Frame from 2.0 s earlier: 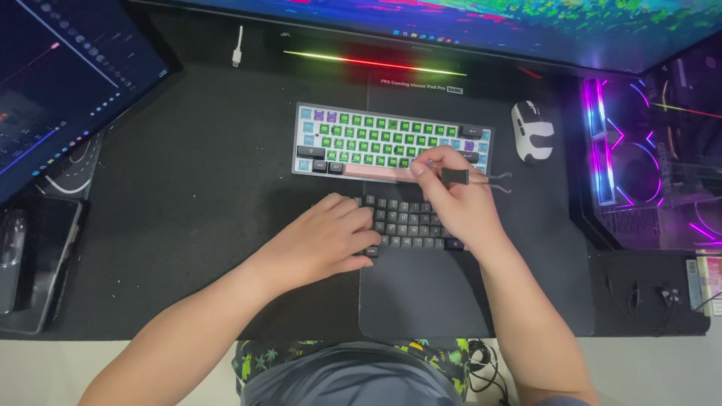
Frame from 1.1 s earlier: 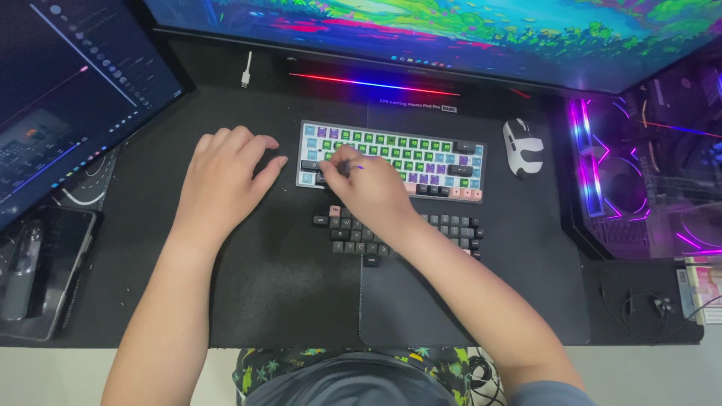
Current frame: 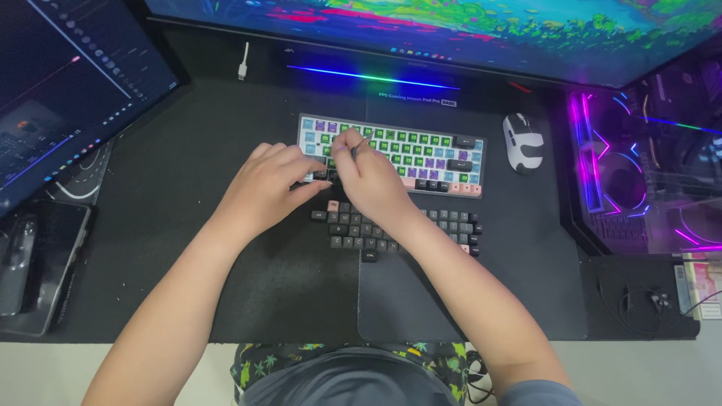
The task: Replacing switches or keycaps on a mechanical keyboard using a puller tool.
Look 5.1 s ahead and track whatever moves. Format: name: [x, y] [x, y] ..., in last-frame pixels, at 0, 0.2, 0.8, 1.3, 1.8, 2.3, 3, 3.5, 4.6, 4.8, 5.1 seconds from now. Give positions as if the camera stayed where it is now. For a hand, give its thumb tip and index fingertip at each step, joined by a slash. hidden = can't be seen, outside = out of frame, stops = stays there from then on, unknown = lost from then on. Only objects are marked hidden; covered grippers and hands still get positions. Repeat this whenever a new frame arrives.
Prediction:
wire keycap puller with black handle: [353, 152] [350, 155] [327, 153] [351, 167] [428, 188] [449, 192] [517, 176] [493, 187] [362, 163] [340, 170] [346, 147]
black Win keycap: [320, 175] [320, 175] [323, 177] [326, 179] [376, 195] [391, 191] hidden hidden [385, 257] stops
black Alt keycap: [334, 176] [334, 176] [334, 176] [334, 176] [334, 176] [334, 176] [334, 176] [334, 176] [334, 176] [340, 179] [349, 183]
left hand: [320, 185]/[321, 172] [312, 188]/[314, 170] [308, 184]/[309, 160] [321, 191]/[324, 173] [381, 206]/[386, 189] [388, 203]/[401, 168] [384, 265]/[392, 255] [387, 267]/[388, 257] [288, 150]/[282, 151] [297, 156]/[291, 153] [324, 183]/[324, 164]
right hand: [338, 146]/[334, 158] [337, 145]/[337, 168] [310, 159]/[321, 172] [327, 162]/[340, 177] [394, 182]/[399, 178] [415, 183]/[420, 180] [493, 145]/[495, 143] [485, 150]/[460, 128] [347, 163]/[344, 174] [330, 170]/[336, 176] [329, 153]/[338, 180]

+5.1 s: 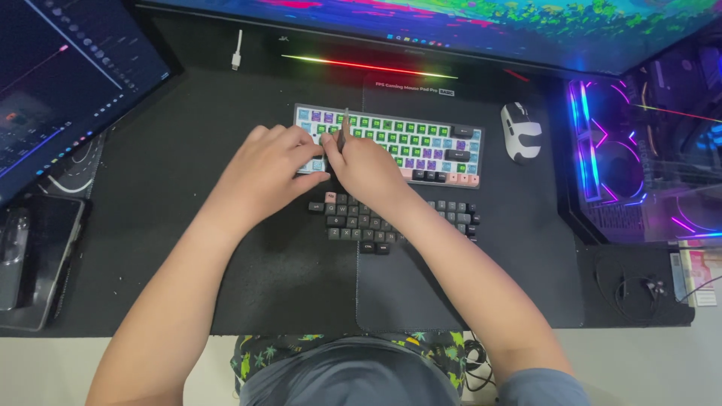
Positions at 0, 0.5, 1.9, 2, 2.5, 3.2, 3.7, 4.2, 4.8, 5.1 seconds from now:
wire keycap puller with black handle: [342, 138] [406, 181] [498, 186] [493, 187] [509, 180] [442, 172] [459, 153] [476, 195] [464, 207] [472, 203]
black Alt keycap: [347, 174] [363, 181] [403, 254] [403, 253] [401, 250] stops
small black keycap: [419, 175] [419, 175] [419, 175] [419, 175] [419, 175] [419, 175] [423, 173] [426, 193] [416, 196] [418, 192]
left hand: [320, 174]/[320, 154] [362, 194]/[363, 176] [402, 259]/[393, 251] [403, 257]/[393, 248] [399, 258]/[399, 249] [353, 179]/[352, 160] [378, 194]/[381, 179] [429, 211]/[432, 167] [422, 204]/[424, 187] [420, 204]/[418, 188]
right hand: [324, 143]/[335, 171] [373, 161]/[362, 167] [470, 158]/[458, 163] [463, 161]/[452, 162] [506, 149]/[467, 148] [422, 159]/[423, 175] [438, 142]/[427, 180] [442, 174]/[429, 194] [429, 187]/[422, 181] [436, 182]/[427, 183]

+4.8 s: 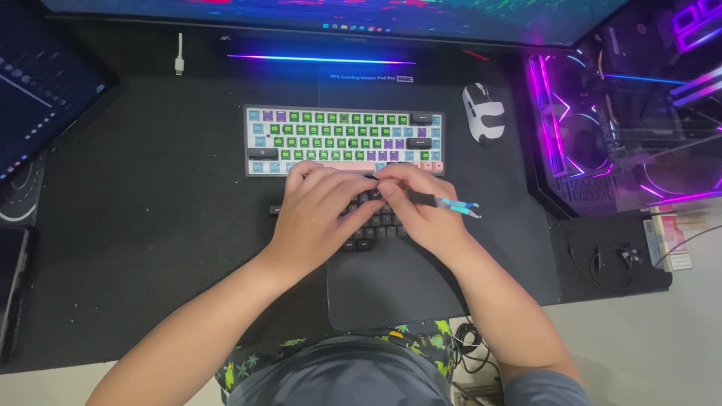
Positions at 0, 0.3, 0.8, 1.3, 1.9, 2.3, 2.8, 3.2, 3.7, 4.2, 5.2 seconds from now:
wire keycap puller with black handle: [422, 198] [429, 194] [470, 169] [463, 170] [469, 155] [422, 165] [420, 147] [425, 185] [429, 191] [423, 176] [469, 156]
small black keycap: [371, 193] [373, 189] hidden hidden hidden hidden [376, 245] stops
small black keycap: [392, 168] [392, 168] [392, 168] [392, 168] [392, 168] [392, 168] [393, 168] [379, 198] [374, 199] [376, 196] hidden
left hand: [378, 200]/[377, 182] [376, 200]/[371, 185] [387, 255]/[377, 242] [381, 255]/[376, 238] [381, 255]/[384, 238] [385, 242]/[383, 219] [376, 208]/[376, 190] [380, 210]/[380, 181] [378, 208]/[377, 190] [372, 201]/[375, 188] [388, 252]/[392, 236]
right hand: [385, 182]/[378, 176] [391, 176]/[383, 177] [436, 143]/[421, 154] [429, 144]/[417, 157] [450, 131]/[424, 134] [400, 157]/[399, 162] [398, 138]/[402, 179] [395, 170]/[384, 194] [388, 174]/[373, 178] [385, 169]/[378, 182] [445, 133]/[417, 148]

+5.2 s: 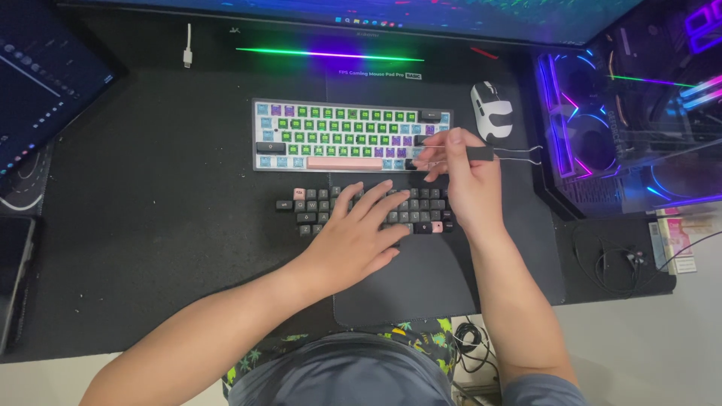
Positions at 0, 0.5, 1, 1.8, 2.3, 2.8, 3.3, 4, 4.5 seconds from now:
wire keycap puller with black handle: [479, 153] [472, 145] [432, 161] [435, 188] [434, 176] [440, 171] [487, 161] [477, 151] [451, 150]
small black keycap: [410, 165] [410, 165] [410, 165] [383, 197] [385, 194] [381, 191] [407, 242] stops
left hand: [394, 249]/[399, 233] [393, 246]/[394, 240] [394, 230]/[391, 215] [388, 206]/[388, 181] [386, 200]/[388, 185] [384, 196]/[384, 182] [407, 247]/[407, 237] [404, 247]/[404, 240] [402, 232]/[395, 218]
right hand: [456, 129]/[427, 144] [450, 130]/[431, 147] [411, 154]/[412, 165] [399, 170]/[388, 191] [397, 167]/[388, 177] [405, 162]/[393, 169] [468, 126]/[449, 127] [450, 141]/[447, 160] [427, 139]/[430, 167]

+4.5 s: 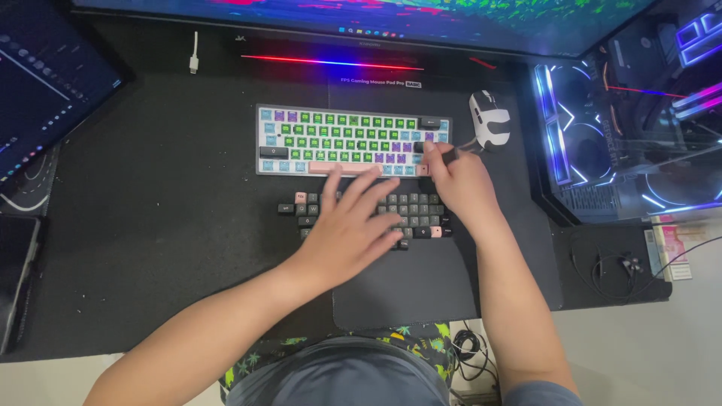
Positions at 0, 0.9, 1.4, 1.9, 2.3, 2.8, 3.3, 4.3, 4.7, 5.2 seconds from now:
wire keycap puller with black handle: [449, 156] [437, 190] [461, 175] [491, 157] [499, 152] [463, 164] [468, 145] [462, 182] [513, 160] [502, 150]
pink arrow keycap: [422, 170] [387, 198] [407, 213] [418, 247] stops
pink arrow keycap: [433, 170] [433, 170] [433, 170] [433, 170] [433, 170] [433, 170] [435, 170] [411, 186] [440, 229] [434, 236]
left hand: [401, 236]/[394, 221] [388, 207]/[393, 178] [404, 221]/[403, 206] [416, 249]/[412, 242] [415, 251]/[415, 245] [410, 241]/[415, 219] [399, 220]/[402, 204] [411, 195]/[413, 178] [441, 234]/[438, 221] [429, 247]/[428, 237]
right hand: [425, 145]/[428, 172] [401, 177]/[385, 182] [427, 158]/[413, 171] [463, 136]/[443, 153] [477, 134]/[459, 158] [437, 167]/[439, 170] [444, 142]/[437, 170] [423, 167]/[418, 175] [494, 131]/[462, 146] [487, 129]/[460, 154]

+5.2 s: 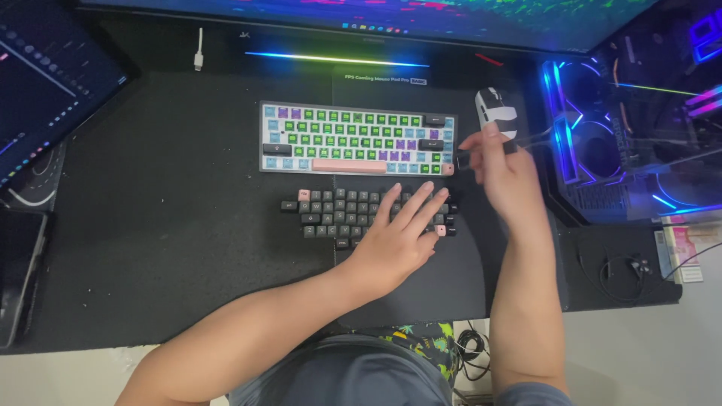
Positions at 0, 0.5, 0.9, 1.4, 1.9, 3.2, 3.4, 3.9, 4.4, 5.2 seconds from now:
wire keycap puller with black handle: [507, 148] [488, 158] [470, 161] [487, 142] [460, 167] [479, 181] stops
pink arrow keycap: [448, 169] [448, 169] [449, 169] [450, 169] [417, 196] hidden hidden [440, 243] stops
black Tab keycap: [289, 206] [289, 206] [289, 206] [289, 206] [289, 206] [289, 206] [289, 206] [289, 206] [280, 152] [279, 126]
left hand: [432, 245]/[431, 235] [439, 251]/[435, 233] [435, 233]/[426, 215] [423, 212]/[421, 192] [416, 202]/[420, 185] [443, 247]/[440, 241] [447, 246]/[445, 237] [282, 218]/[281, 200] [266, 167]/[267, 156] [272, 136]/[280, 119]
right hand: [491, 126]/[464, 152] [459, 148]/[460, 164] [453, 159]/[453, 169] [462, 137]/[453, 165] [431, 160]/[421, 189] [467, 183]/[486, 200] [464, 182]/[486, 198] [466, 180]/[487, 206] [467, 187]/[488, 206] [463, 180]/[491, 203]

